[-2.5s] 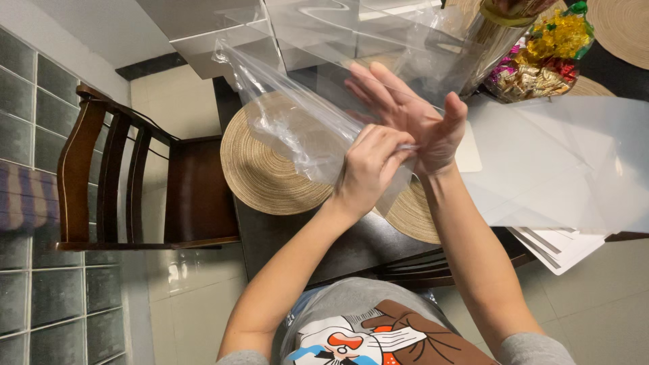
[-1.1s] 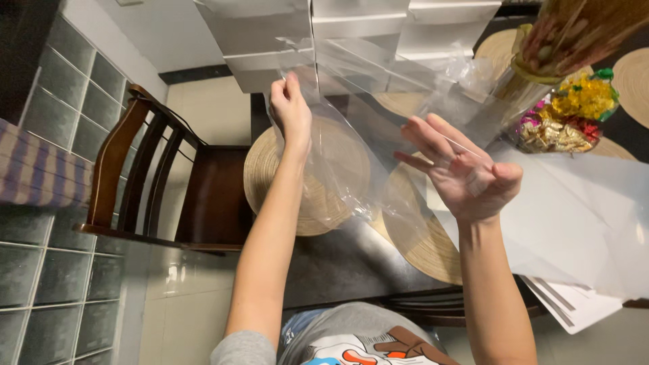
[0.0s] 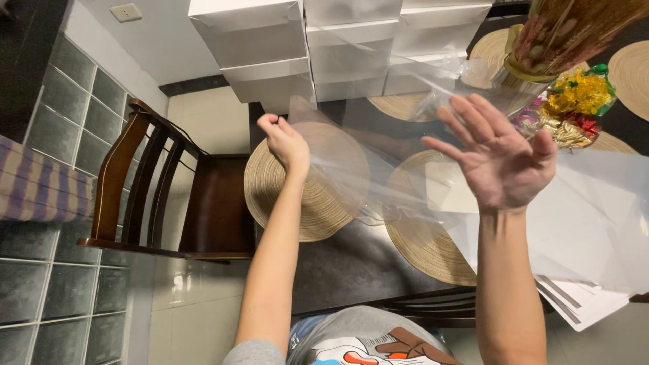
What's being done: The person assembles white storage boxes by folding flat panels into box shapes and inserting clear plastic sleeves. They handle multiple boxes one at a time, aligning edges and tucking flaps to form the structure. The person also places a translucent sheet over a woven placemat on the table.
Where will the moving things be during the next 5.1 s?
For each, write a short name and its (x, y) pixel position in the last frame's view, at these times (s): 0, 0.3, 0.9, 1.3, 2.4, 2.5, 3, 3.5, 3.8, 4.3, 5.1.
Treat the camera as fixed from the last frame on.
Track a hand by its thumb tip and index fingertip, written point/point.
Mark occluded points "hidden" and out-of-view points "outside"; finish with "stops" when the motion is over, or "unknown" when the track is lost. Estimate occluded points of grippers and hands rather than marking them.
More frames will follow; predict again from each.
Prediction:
clear stiff plastic sheet: (401, 137) (396, 136) (379, 142) (371, 139) (394, 141) (395, 140) (404, 134) (402, 135) (401, 135) (401, 137) (412, 138)
thin crinkled protective film: (350, 177) (346, 194) (327, 188) (331, 208) (324, 223) (323, 214) (335, 189) (331, 204) (316, 213) (324, 209) (344, 185)
left hand: (280, 120)/(275, 121) (276, 160)/(265, 158) (426, 188)/(431, 180) (428, 179)/(428, 174) (360, 171)/(355, 149) (341, 138)/(313, 122) (323, 116)/(318, 127) (307, 152)/(304, 164) (312, 165)/(306, 168) (344, 152)/(327, 142) (426, 177)/(423, 157)
right hand: (548, 131)/(474, 103) (564, 112)/(491, 85) (520, 81)/(448, 59) (456, 131)/(432, 100) (526, 109)/(503, 78) (521, 112)/(498, 81) (536, 113)/(512, 86) (540, 116)/(520, 89) (540, 118)/(521, 93) (549, 115)/(496, 91) (518, 127)/(447, 127)

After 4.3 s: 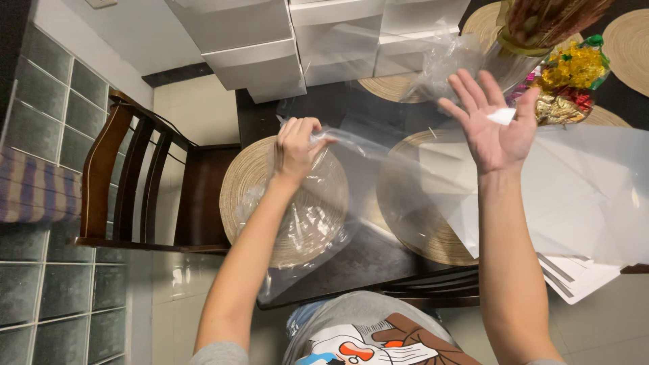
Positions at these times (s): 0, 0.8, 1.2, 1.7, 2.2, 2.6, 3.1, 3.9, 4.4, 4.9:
clear stiff plastic sheet: (390, 122) (400, 122) (391, 117) (379, 112) (374, 113) (373, 123) (370, 128) (383, 124) (392, 125) (386, 142)
thin crinkled protective film: (314, 198) (333, 173) (343, 177) (327, 170) (325, 158) (301, 174) (261, 159) (287, 149) (290, 160) (288, 157)
left hand: (332, 139)/(315, 130) (415, 162)/(411, 141) (414, 155)/(427, 144) (450, 158)/(447, 150) (454, 176)/(459, 170) (396, 219)/(400, 216) (310, 79)/(275, 76) (300, 66)/(300, 86) (292, 92)/(282, 94) (316, 107)/(289, 81)
right hand: (538, 93)/(485, 71) (507, 107)/(435, 109) (499, 103)/(436, 98) (475, 107)/(423, 99) (479, 108)/(432, 90) (507, 102)/(458, 94) (489, 121)/(442, 103) (490, 126)/(448, 105) (476, 139)/(436, 121) (368, 133)/(353, 87)

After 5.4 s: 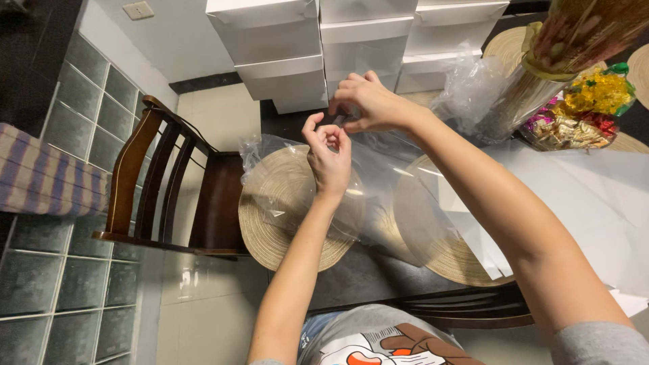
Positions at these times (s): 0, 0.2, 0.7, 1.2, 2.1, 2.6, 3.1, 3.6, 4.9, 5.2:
clear stiff plastic sheet: (406, 162) (405, 164) (409, 161) (410, 160) (406, 161) (411, 162) (412, 162) (412, 169) (397, 152) (391, 159)
thin crinkled protective film: (304, 177) (304, 178) (308, 175) (310, 184) (305, 199) (309, 204) (308, 202) (322, 194) (318, 194) (322, 200)
left hand: (344, 130)/(321, 114) (344, 132)/(324, 119) (346, 134)/(328, 128) (342, 152)/(338, 135) (333, 140)/(330, 150) (324, 160)/(324, 168) (334, 149)/(334, 142) (307, 128)/(305, 121) (408, 170)/(409, 152) (425, 173)/(422, 153)
right hand: (348, 131)/(340, 118) (342, 130)/(347, 122) (342, 132)/(345, 122) (344, 123)/(351, 113) (342, 129)/(348, 127) (351, 116)/(356, 116) (359, 125)/(352, 112) (514, 171)/(491, 146) (504, 82)/(479, 61) (495, 88)/(473, 68)

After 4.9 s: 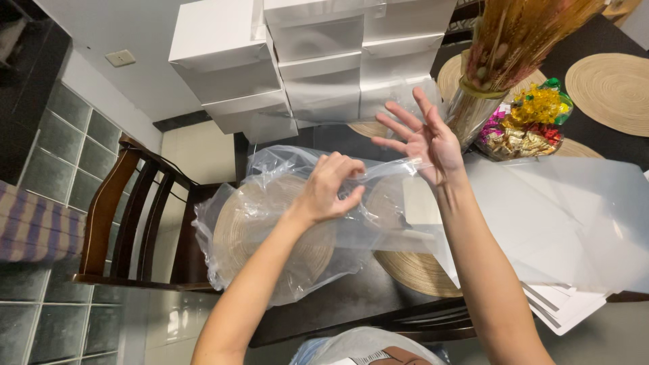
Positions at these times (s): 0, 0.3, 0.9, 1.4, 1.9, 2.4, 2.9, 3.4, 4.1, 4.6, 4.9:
clear stiff plastic sheet: (355, 172) (350, 180) (342, 180) (343, 181) (344, 183) (353, 181) (353, 178) (368, 177) (367, 171) (380, 161) (380, 150)
left hand: (362, 189)/(360, 172) (379, 190)/(373, 172) (422, 182)/(417, 175) (405, 236)/(402, 227) (405, 190)/(408, 173) (421, 163)/(424, 160) (362, 170)/(353, 155) (288, 164)/(278, 167) (272, 185)/(263, 174) (277, 210)/(271, 196) (277, 197)/(267, 194)
right hand: (438, 104)/(415, 87) (431, 109)/(411, 94) (424, 126)/(409, 99) (431, 117)/(422, 93) (444, 121)/(397, 108) (453, 128)/(401, 107) (415, 138)/(414, 112) (437, 134)/(435, 117) (460, 115)/(457, 102) (486, 101)/(485, 90) (482, 105)/(480, 95)

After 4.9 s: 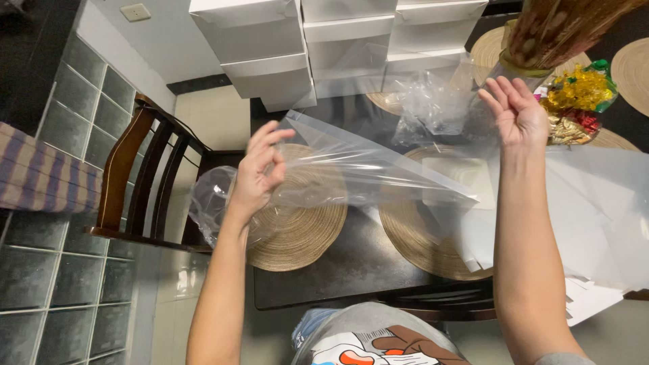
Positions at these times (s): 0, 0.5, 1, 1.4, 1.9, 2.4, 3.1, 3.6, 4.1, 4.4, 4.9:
clear stiff plastic sheet: (401, 132) (396, 140) (403, 133) (401, 123) (397, 118) (393, 115) (392, 119) (399, 124) (406, 132) (405, 133) (416, 143)
thin crinkled protective film: (299, 182) (325, 167) (326, 144) (323, 142) (319, 138) (318, 144) (316, 143) (320, 146) (318, 142) (318, 144) (327, 136)
left hand: (294, 171)/(283, 168) (343, 133)/(333, 133) (351, 131)/(330, 134) (343, 144)/(331, 142) (440, 161)/(442, 133) (454, 163)/(449, 157) (438, 184)/(442, 161) (406, 154)/(397, 144) (316, 92)/(318, 100) (313, 96)/(310, 96) (318, 83)/(326, 92)
right hand: (517, 91)/(516, 80) (504, 118)/(449, 115) (508, 124)/(466, 112) (519, 110)/(474, 95) (500, 97)/(450, 90) (477, 111)/(444, 91) (503, 96)/(467, 78) (515, 110)/(476, 89) (529, 123)/(488, 96) (536, 121)/(494, 96) (515, 121)/(544, 108)

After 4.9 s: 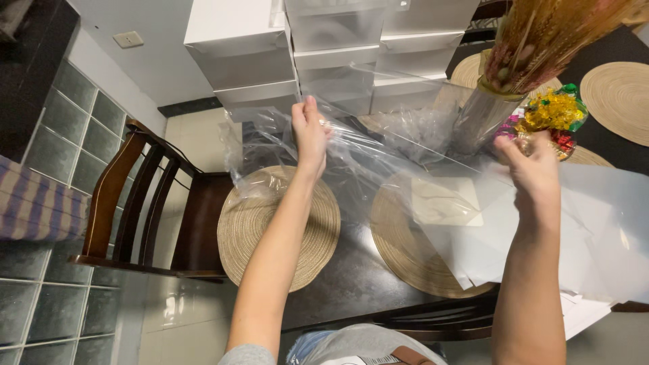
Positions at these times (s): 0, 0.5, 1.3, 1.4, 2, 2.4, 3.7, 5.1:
clear stiff plastic sheet: (406, 157) (425, 170) (408, 173) (408, 173) (403, 173) (405, 169) (396, 160) (418, 148)
thin crinkled protective film: (319, 152) (323, 160) (308, 165) (308, 165) (303, 165) (305, 165) (326, 158) (291, 194)
left hand: (309, 101)/(317, 110) (352, 112)/(351, 124) (328, 112)/(328, 128) (326, 113)/(330, 127) (324, 124)/(316, 117) (319, 124)/(316, 116) (313, 122)/(308, 112) (328, 122)/(322, 90)
right hand: (498, 136)/(524, 122) (354, 124)/(338, 95) (341, 125)/(323, 109) (338, 125)/(321, 108) (330, 120)/(322, 109) (326, 118)/(327, 111) (501, 119)/(546, 94) (514, 81)/(465, 76)

